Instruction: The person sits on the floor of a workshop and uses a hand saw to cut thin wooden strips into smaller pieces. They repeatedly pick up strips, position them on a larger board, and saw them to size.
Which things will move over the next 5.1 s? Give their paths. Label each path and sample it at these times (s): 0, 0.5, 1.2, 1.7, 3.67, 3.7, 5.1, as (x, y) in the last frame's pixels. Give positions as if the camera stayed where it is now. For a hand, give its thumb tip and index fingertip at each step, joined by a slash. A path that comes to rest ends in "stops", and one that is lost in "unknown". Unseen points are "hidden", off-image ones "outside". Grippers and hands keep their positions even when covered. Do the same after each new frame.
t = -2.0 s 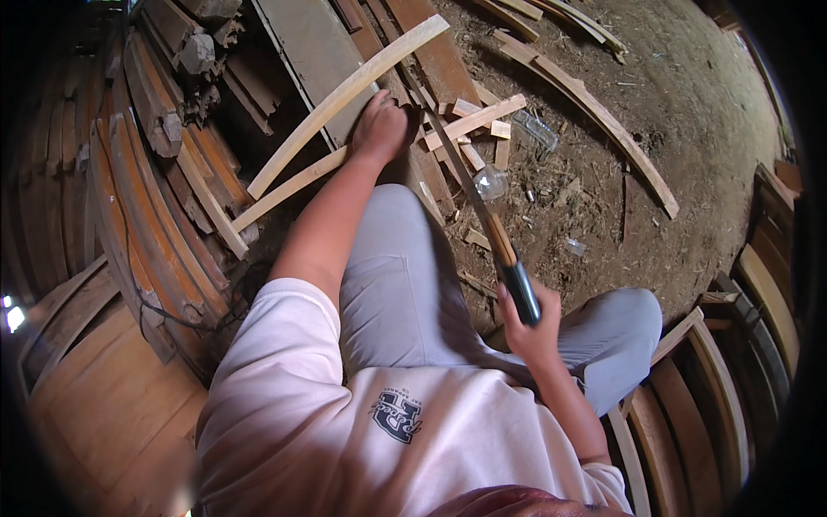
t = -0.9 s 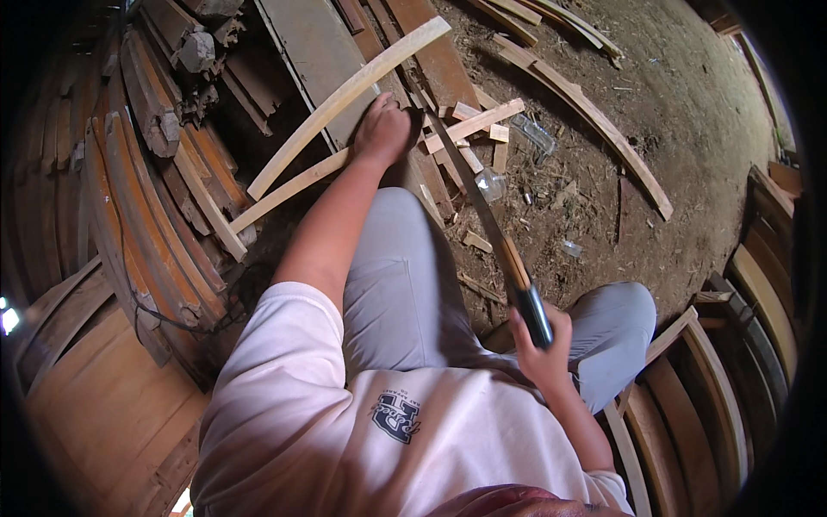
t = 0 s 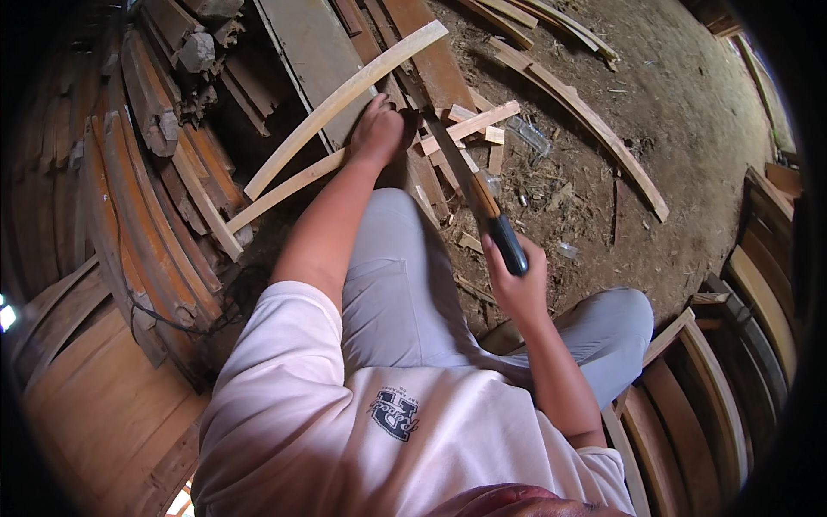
hand saw with black and wood handle: (470, 178) (480, 209) (472, 192) (463, 181) (497, 235) (491, 224) (467, 186)
right hand: (485, 241)/(491, 254) (505, 283)/(508, 289) (493, 270)/(492, 263) (488, 262)/(489, 257) (520, 315)/(521, 310) (519, 309)/(520, 304) (492, 258)/(492, 259)

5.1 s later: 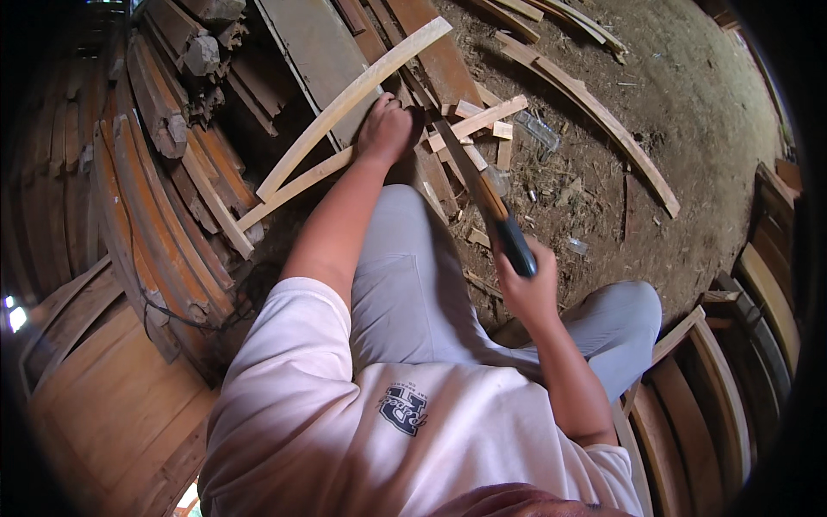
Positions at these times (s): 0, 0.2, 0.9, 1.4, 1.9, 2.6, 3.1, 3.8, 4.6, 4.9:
hand saw with black and wood handle: (476, 184) (501, 220) (473, 176) (542, 256) (667, 222) (682, 260) (687, 277) (695, 292) (695, 282) (718, 300)
thin pale wooden strip: (327, 167) (329, 168) (331, 164) (331, 165) (341, 158) (656, 256) (612, 242) (574, 233) stops
long reddish-tan wooden strip: (601, 115) (601, 115) (601, 115) (601, 115) (601, 115) (601, 115) (601, 115) (602, 124) (594, 148) (625, 142)
left hand: (400, 120)/(400, 123) (409, 118)/(408, 122) (416, 113)/(405, 120) (424, 111)/(411, 119) (443, 109)/(430, 118) (631, 329)/(620, 306) (615, 300)/(606, 288) (589, 121)/(592, 114) (578, 135)/(576, 133) (620, 140)/(618, 136)
right hand: (500, 256)/(500, 257) (534, 316)/(532, 314) (497, 244)/(500, 246) (573, 355)/(570, 352) (672, 269)/(669, 278) (682, 277)/(676, 285) (684, 297)/(678, 306) (676, 329)/(665, 335) (679, 330)/(668, 340) (696, 335)/(681, 343)

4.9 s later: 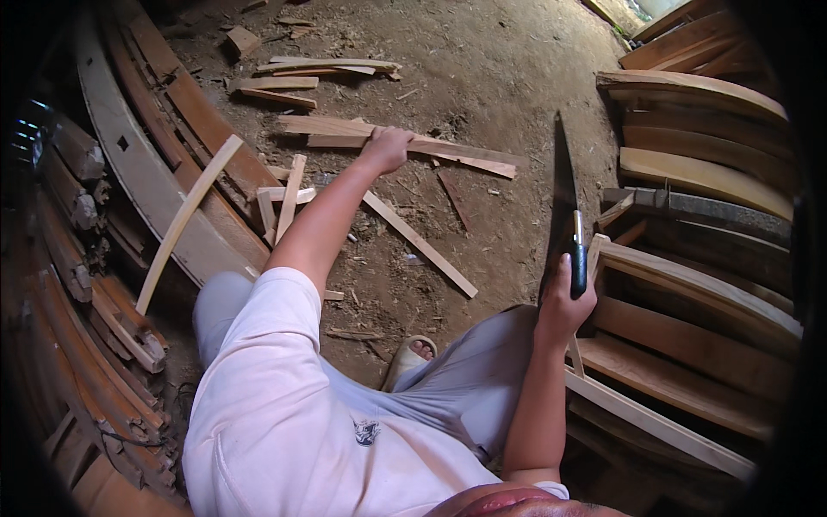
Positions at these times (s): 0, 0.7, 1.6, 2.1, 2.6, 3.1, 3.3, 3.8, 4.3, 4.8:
hand saw with black and wood handle: (569, 207) (428, 174) (430, 160) (471, 185) (473, 187) (472, 191) (473, 193) (474, 192) (479, 194) (469, 197)
wider light yellow wooden slat: (184, 217) (184, 217) (184, 217) (184, 217) (170, 236) (176, 235) (178, 234) (190, 236) stops
long reddish-tan wooden strip: (411, 143) (390, 160) (452, 177) (202, 205) (197, 227) (199, 226) (201, 225) (206, 225) (204, 228) (197, 229)
left hand: (408, 145)/(407, 143) (374, 182)/(399, 168) (418, 243)/(408, 213) (189, 247)/(181, 227) (191, 263)/(176, 250) (195, 248)/(178, 234) (195, 246)/(178, 234) (190, 247)/(182, 239) (207, 243)/(189, 232) (206, 239)/(188, 231)
right hand: (567, 256)/(557, 275) (432, 229)/(441, 216) (457, 183)/(458, 183) (488, 187)/(486, 188) (493, 190)/(494, 195) (495, 194)/(496, 199) (495, 196)/(496, 201) (495, 196)/(496, 200) (503, 193)/(503, 197) (494, 189)/(497, 206)

